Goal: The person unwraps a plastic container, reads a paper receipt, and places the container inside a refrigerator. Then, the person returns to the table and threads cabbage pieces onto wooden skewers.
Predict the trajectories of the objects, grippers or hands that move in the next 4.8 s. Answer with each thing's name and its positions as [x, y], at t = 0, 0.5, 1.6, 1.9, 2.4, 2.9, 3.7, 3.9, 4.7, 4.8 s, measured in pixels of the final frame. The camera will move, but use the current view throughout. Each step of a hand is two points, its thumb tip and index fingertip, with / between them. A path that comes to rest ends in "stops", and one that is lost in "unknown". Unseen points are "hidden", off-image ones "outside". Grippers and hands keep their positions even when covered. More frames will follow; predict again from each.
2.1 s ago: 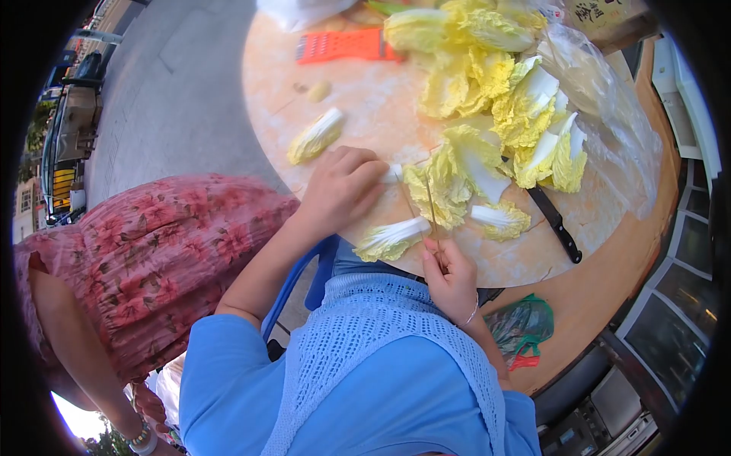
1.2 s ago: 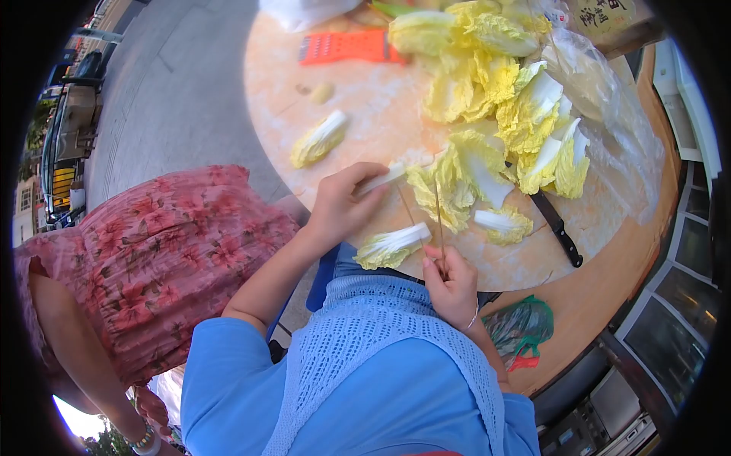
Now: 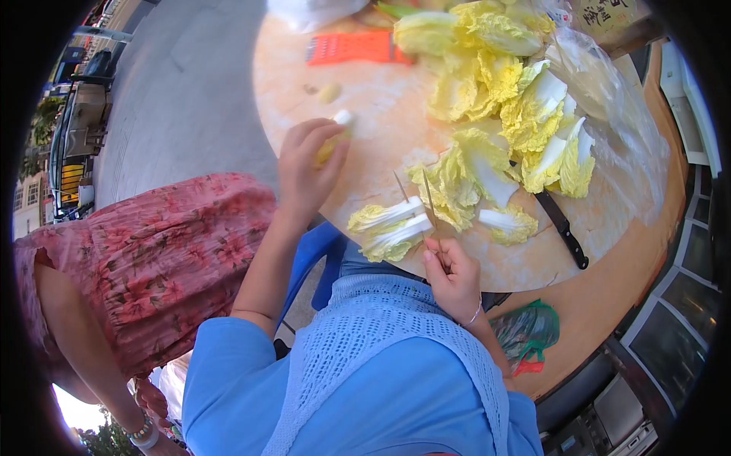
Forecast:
wooden skewer: [408, 202] [414, 206] [415, 207] [415, 208] [416, 211] [414, 217] [435, 200] [446, 187] outside outside
wooden skewer: [433, 214] [437, 216] [442, 224] [442, 224] [444, 227] [462, 235] [476, 206] [495, 208] [591, 209] [566, 236]
small cabbage piece: [396, 238] [403, 238] [405, 242] [406, 243] [406, 242] [405, 253] [425, 236] [435, 224] outside outside
small cabbage piece: [384, 215] [390, 220] [391, 224] [392, 224] [392, 223] [389, 235] [409, 223] [414, 210] outside outside
small cabbage piece: [331, 138] [382, 179] [377, 174] [378, 178] [383, 185] [379, 194] [406, 199] [409, 185] outside outside
left hand: [348, 147]/[347, 135] [389, 190]/[383, 167] [384, 185]/[379, 163] [386, 188]/[381, 166] [390, 196]/[388, 176] [381, 208]/[384, 187] [404, 218]/[416, 191] [399, 181]/[416, 154] outside outside
right hand: [426, 254]/[426, 249] [431, 256]/[433, 252] [434, 261]/[437, 260] [434, 262]/[438, 262] [432, 263]/[436, 262] [434, 271]/[434, 262] [459, 260]/[458, 245] [471, 259]/[470, 240] [576, 241]/[555, 227] [551, 270]/[533, 257]

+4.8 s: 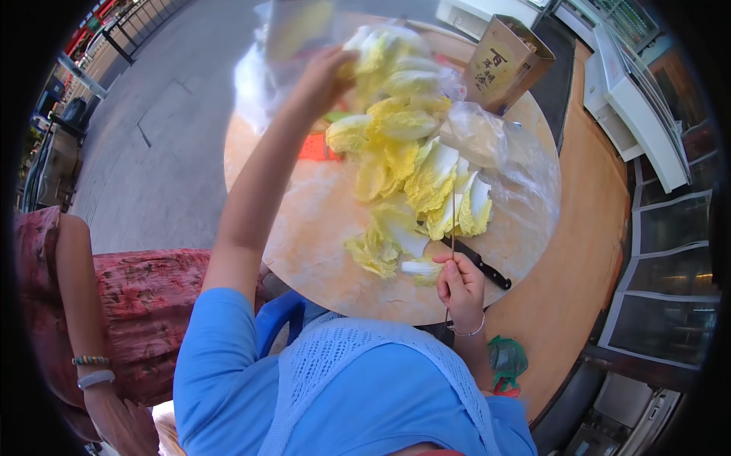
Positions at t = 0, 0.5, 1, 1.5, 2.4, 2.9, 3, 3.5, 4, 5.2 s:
wooden skewer: [453, 237] [467, 282] [447, 273] [471, 225] [404, 249] [372, 260] [362, 260] hidden hidden [381, 286]
large cabbage leaf: hidden hidden [420, 80] [434, 129] [436, 146] stops
left hand: [351, 60]/[356, 49] [445, 166]/[436, 148] [405, 79]/[404, 68] [424, 121]/[421, 114] [198, 300]/[193, 296] [197, 305]/[182, 291] [204, 310]/[190, 296] [216, 320]/[210, 306] [215, 320]/[206, 307] [338, 254]/[335, 237]
right hand: [449, 263]/[435, 260] [457, 311]/[447, 303] [441, 291]/[433, 285] [456, 226]/[448, 217] [447, 173]/[439, 164] [380, 268]/[359, 270] [365, 275]/[350, 279] [341, 281]/[336, 272] [365, 269]/[361, 250] [390, 310]/[388, 291]

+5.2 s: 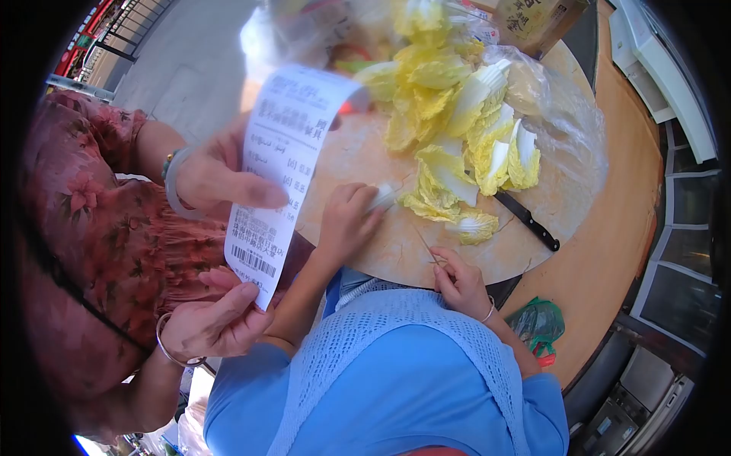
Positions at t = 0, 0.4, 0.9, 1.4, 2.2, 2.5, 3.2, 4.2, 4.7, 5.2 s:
wooden skewer: [427, 245] [419, 244] [412, 236] [403, 227] [384, 193] [410, 233] [403, 234] [411, 232] [409, 230] [393, 216]
small cabbage piece: [383, 197] [380, 198] [376, 196] [369, 196] [384, 208] [376, 237] [368, 228] [375, 226] [375, 224] [370, 198]
broad-stemmed cabbage leaf: [450, 174] [450, 174] [450, 174] [450, 174] [450, 174] [449, 172] [461, 157] stops
left hand: [378, 211]/[373, 193] [378, 210]/[372, 194] [375, 205]/[368, 193] [372, 208]/[365, 194] [383, 213]/[378, 200] [431, 165]/[426, 145] [257, 278]/[233, 284] [246, 292]/[236, 276] [247, 281]/[236, 272] [345, 217]/[347, 196]
right hand: [438, 271]/[434, 249] [433, 271]/[430, 255] [429, 267]/[426, 252] [415, 248]/[410, 236] [403, 231]/[402, 214] [430, 265]/[426, 247] [422, 260]/[418, 244] [431, 261]/[424, 244] [430, 259]/[423, 242] [411, 240]/[405, 223]

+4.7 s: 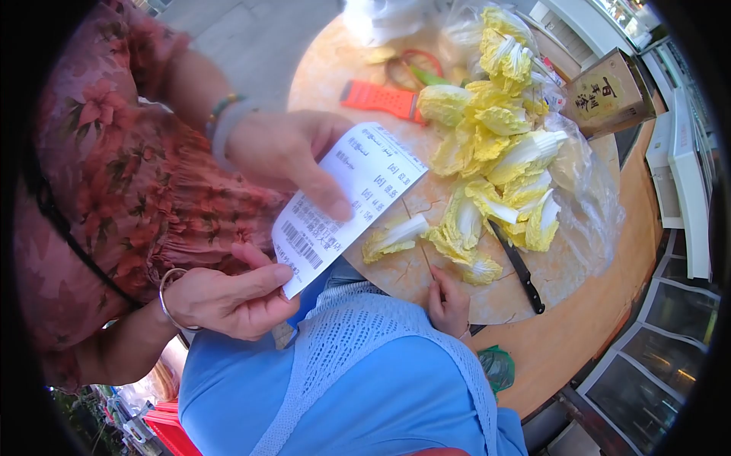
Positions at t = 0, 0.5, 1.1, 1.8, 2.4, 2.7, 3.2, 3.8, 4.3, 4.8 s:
wooden skewer: [425, 253] [415, 236] [428, 263] [420, 240] [420, 225] [420, 225] [421, 227] [425, 219] [569, 156] hidden
small cabbage piece: [395, 237] [400, 212] [410, 259] [409, 267] [409, 252] [410, 253] [410, 255] [402, 239] [561, 146] [526, 59]
small cabbage piece: hidden [394, 192] [388, 262] [399, 248] [396, 234] [397, 235] [397, 238] [393, 222] [554, 105] [529, 41]
small cabbage piece: hidden hidden [470, 210] [402, 152] [400, 177] [400, 177] [398, 181] [398, 193] [561, 61] [532, 23]
left hand: [281, 273]/[273, 262] [376, 225]/[385, 206] [452, 217]/[447, 204] [384, 162]/[383, 159] [396, 190]/[397, 169] [398, 189]/[397, 168] [394, 191]/[392, 174] [393, 200]/[395, 187] [375, 173]/[373, 171] [377, 160]/[375, 162]
right hand: [434, 286]/[433, 269] [424, 264]/[424, 247] [432, 285]/[432, 269] [432, 296]/[435, 277] [435, 280]/[436, 262] [437, 280]/[437, 263] [437, 280]/[437, 263] [430, 263]/[431, 246] [564, 203]/[561, 183] [562, 87]/[560, 91]

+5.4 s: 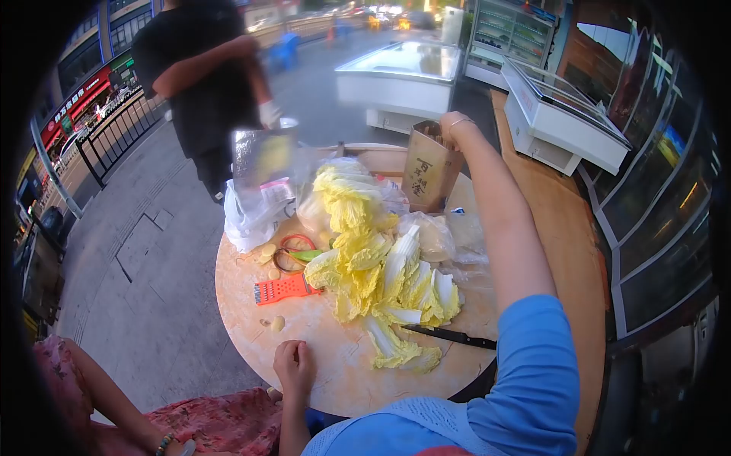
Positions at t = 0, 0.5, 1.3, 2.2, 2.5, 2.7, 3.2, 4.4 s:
bunch of wooden skewers: hidden hidden [470, 130] [390, 346] [389, 358] [405, 343] [486, 320] [397, 357]
plump cabbage piece: hidden hidden hidden hidden hidden hidden [415, 299] [319, 325]
left hand: [302, 346]/[303, 347] [305, 347]/[304, 346] [302, 347]/[303, 348] [390, 322]/[419, 323] [380, 337]/[413, 363] [403, 340]/[439, 353] [419, 301]/[418, 291] [346, 366]/[334, 345]
right hand: [455, 138]/[449, 136] [431, 137]/[439, 134] [487, 104]/[501, 79] [446, 371]/[440, 364] [429, 399]/[417, 396] [427, 392]/[420, 389] [476, 365]/[470, 377] [423, 387]/[421, 386]

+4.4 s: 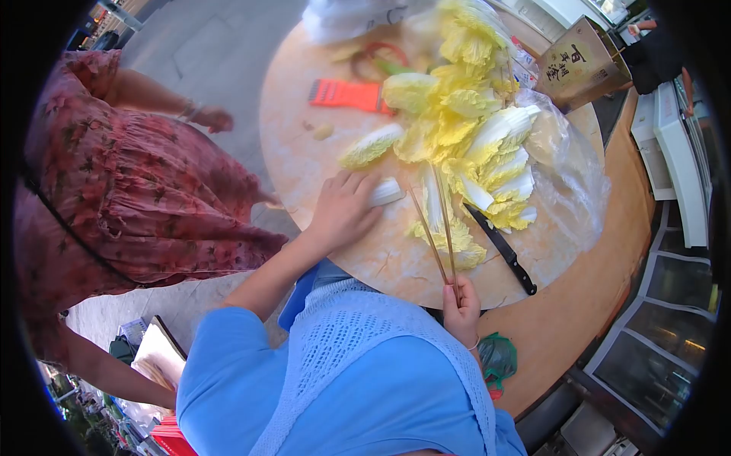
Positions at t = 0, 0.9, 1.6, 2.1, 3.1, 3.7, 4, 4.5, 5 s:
bunch of wooden skewers: [440, 234] [433, 249] [421, 242] [427, 236] [416, 251] [438, 245] [430, 244] [445, 262] [429, 263]
long cabbage piece: [382, 194] [383, 195] [364, 215] [369, 223] [392, 236] [392, 244] [384, 243] [371, 241] [370, 241]
plump cabbage piece: [371, 146] [371, 146] [374, 143] [365, 175] [350, 185] [350, 185] [350, 185] [350, 185] [364, 173]
left hand: [377, 212]/[377, 179] [381, 205]/[379, 192] [371, 162]/[364, 147] [363, 194]/[362, 173] [391, 249]/[396, 233] [400, 221]/[401, 205] [430, 202]/[444, 195] [458, 246]/[470, 233] [363, 186]/[361, 168]
right hand: [446, 287]/[444, 284] [430, 293]/[434, 295] [416, 275]/[416, 276] [423, 283]/[423, 281] [421, 300]/[425, 295] [438, 299]/[443, 296] [431, 298]/[438, 293] [425, 288]/[426, 283] [414, 291]/[416, 278]

